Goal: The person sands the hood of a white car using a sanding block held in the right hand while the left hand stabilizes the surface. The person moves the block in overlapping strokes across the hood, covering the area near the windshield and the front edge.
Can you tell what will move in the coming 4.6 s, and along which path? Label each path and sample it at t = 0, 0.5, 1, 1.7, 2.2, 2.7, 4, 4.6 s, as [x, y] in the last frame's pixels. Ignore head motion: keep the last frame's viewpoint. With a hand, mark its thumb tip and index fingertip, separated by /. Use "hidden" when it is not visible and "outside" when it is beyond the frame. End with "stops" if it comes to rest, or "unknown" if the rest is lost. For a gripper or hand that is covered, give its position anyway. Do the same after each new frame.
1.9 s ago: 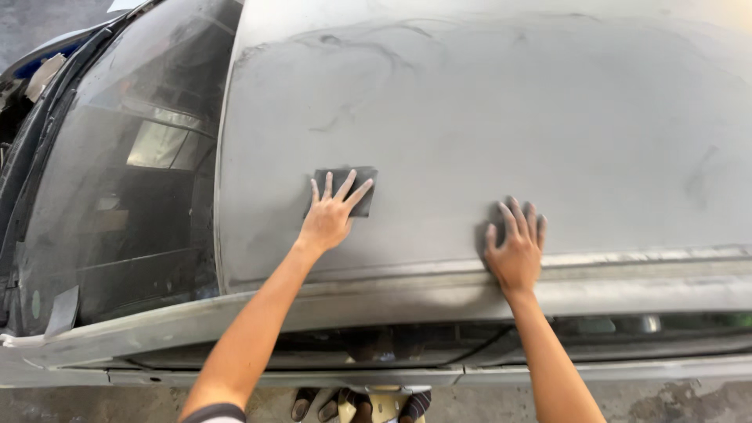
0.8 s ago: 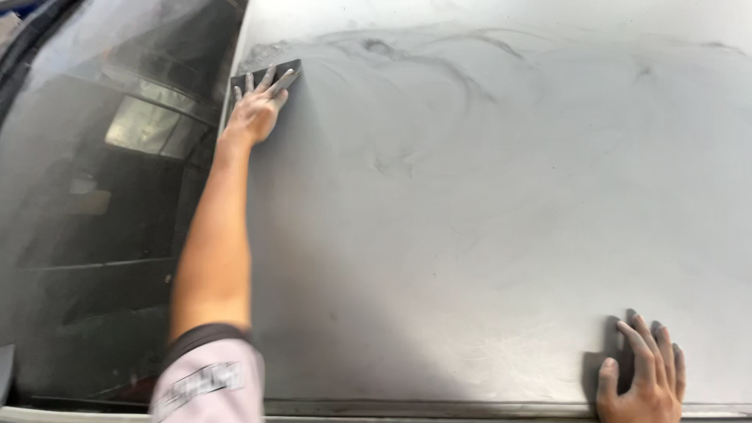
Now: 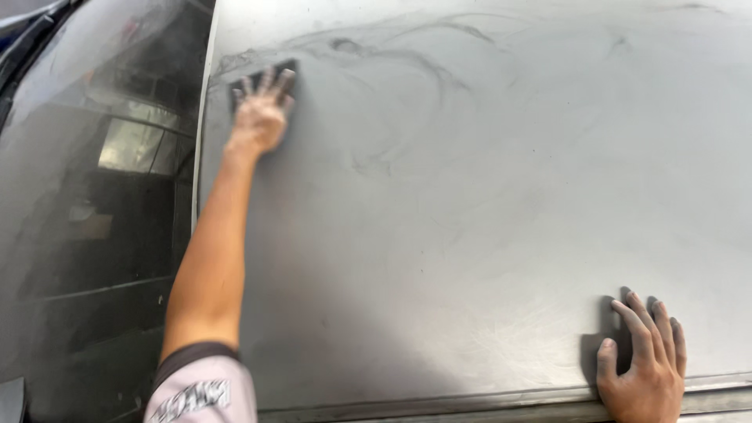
black sanding block: [263, 89] [312, 149] [321, 115] [346, 169] [264, 124] [285, 152] [401, 137] [332, 52]
left hand: [296, 106]/[300, 84] [308, 172]/[328, 136] [316, 145]/[331, 117] [319, 175]/[352, 148] [281, 145]/[302, 118] [293, 170]/[317, 140] [312, 117]/[342, 96] [367, 69]/[381, 41]

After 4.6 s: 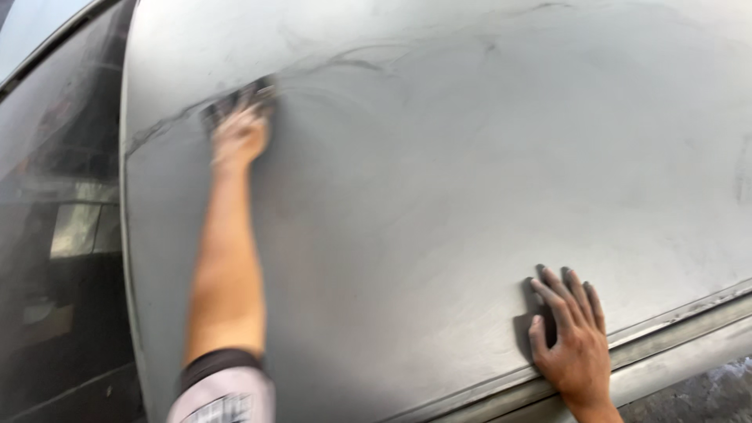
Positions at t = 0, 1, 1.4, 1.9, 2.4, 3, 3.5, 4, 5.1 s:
black sanding block: [241, 106] [404, 159] [414, 141] [458, 125] [436, 79] [446, 187] [472, 232] [429, 145] [389, 67]
left hand: [278, 114]/[286, 86] [391, 179]/[414, 165] [404, 159]/[440, 141] [432, 152]/[464, 131] [443, 98]/[455, 75] [459, 213]/[481, 179] [488, 263]/[511, 227] [441, 164]/[456, 130] [433, 73]/[426, 53]
right hand: [540, 316]/[538, 280] [538, 317]/[541, 280] [540, 320]/[538, 282] [539, 319]/[537, 281] [535, 317]/[535, 278] [534, 310]/[532, 273] [609, 257]/[602, 219] [651, 260]/[633, 219] [653, 266]/[633, 223]

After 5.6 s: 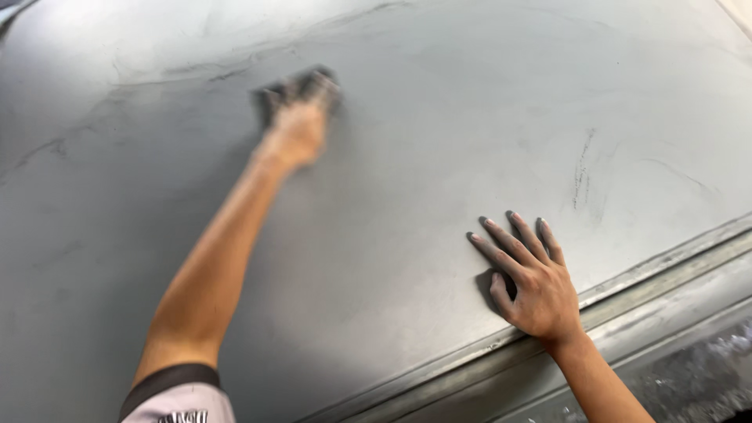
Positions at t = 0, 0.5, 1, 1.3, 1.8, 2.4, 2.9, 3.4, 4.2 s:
black sanding block: [297, 98] [375, 128] [431, 144] [219, 92] [301, 308] [245, 282] [258, 356] [319, 329] [220, 324]
left hand: [331, 117]/[344, 89] [383, 146]/[401, 126] [410, 154]/[441, 129] [240, 98]/[259, 53] [319, 345]/[342, 301] [306, 302]/[314, 265] [295, 368]/[317, 327] [328, 350]/[343, 315] [258, 340]/[260, 306]
right hand: [497, 277]/[474, 234] [495, 278]/[473, 232] [497, 272]/[475, 226] [487, 265]/[470, 229] [494, 246]/[482, 210] [502, 251]/[501, 221] [505, 264]/[496, 235] [504, 262]/[495, 233] [498, 257]/[492, 229]

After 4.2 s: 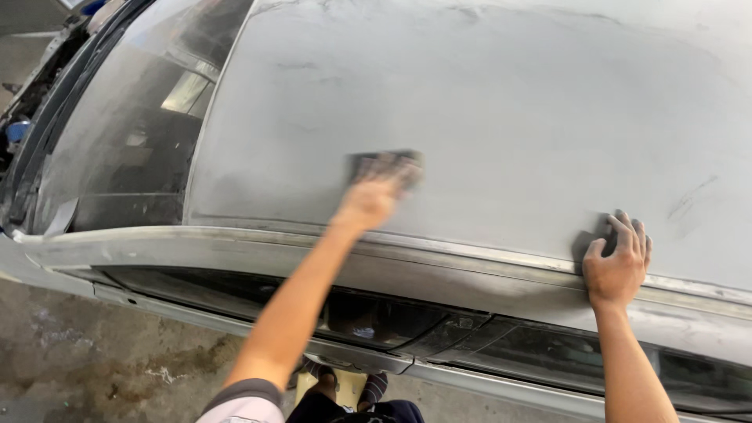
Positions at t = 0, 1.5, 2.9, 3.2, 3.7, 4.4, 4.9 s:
black sanding block: [384, 173] [390, 198] [382, 208] [426, 176] [350, 124] [416, 184] [423, 155]
left hand: [399, 198]/[414, 177] [390, 206]/[418, 191] [374, 236]/[389, 226] [424, 203]/[439, 179] [375, 153]/[391, 133] [403, 193]/[422, 175] [402, 168]/[422, 154]
right hand: [603, 239]/[610, 219] [606, 248]/[613, 225] [609, 249]/[610, 232] [613, 248]/[614, 230] stops

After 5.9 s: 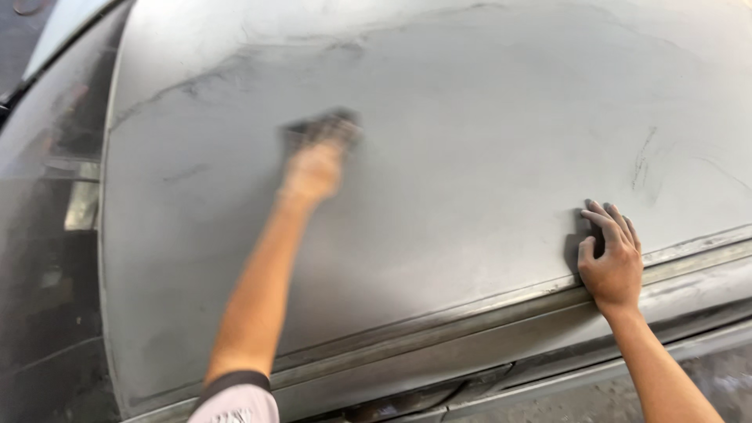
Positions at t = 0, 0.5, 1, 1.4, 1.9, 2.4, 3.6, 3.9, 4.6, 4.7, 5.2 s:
black sanding block: [321, 135] [280, 118] [231, 110] [254, 90] [317, 131] [315, 281] [234, 325] [174, 295] [286, 215] [241, 211] [241, 234]
left hand: [338, 167]/[350, 141] [328, 138]/[330, 113] [275, 108]/[266, 94] [284, 111]/[283, 89] [319, 141]/[318, 128] [318, 284]/[336, 244] [258, 326]/[260, 289] [239, 295]/[237, 264] [311, 241]/[314, 212] [289, 229]/[284, 206] [284, 240]/[286, 213]
right hand: [594, 237]/[586, 213] [595, 238]/[587, 216] [597, 239]/[590, 217] [602, 239]/[594, 219] [603, 233]/[596, 216] [593, 232]/[585, 214] [418, 279]/[406, 248] [419, 282]/[406, 251] [430, 284]/[412, 253] stops

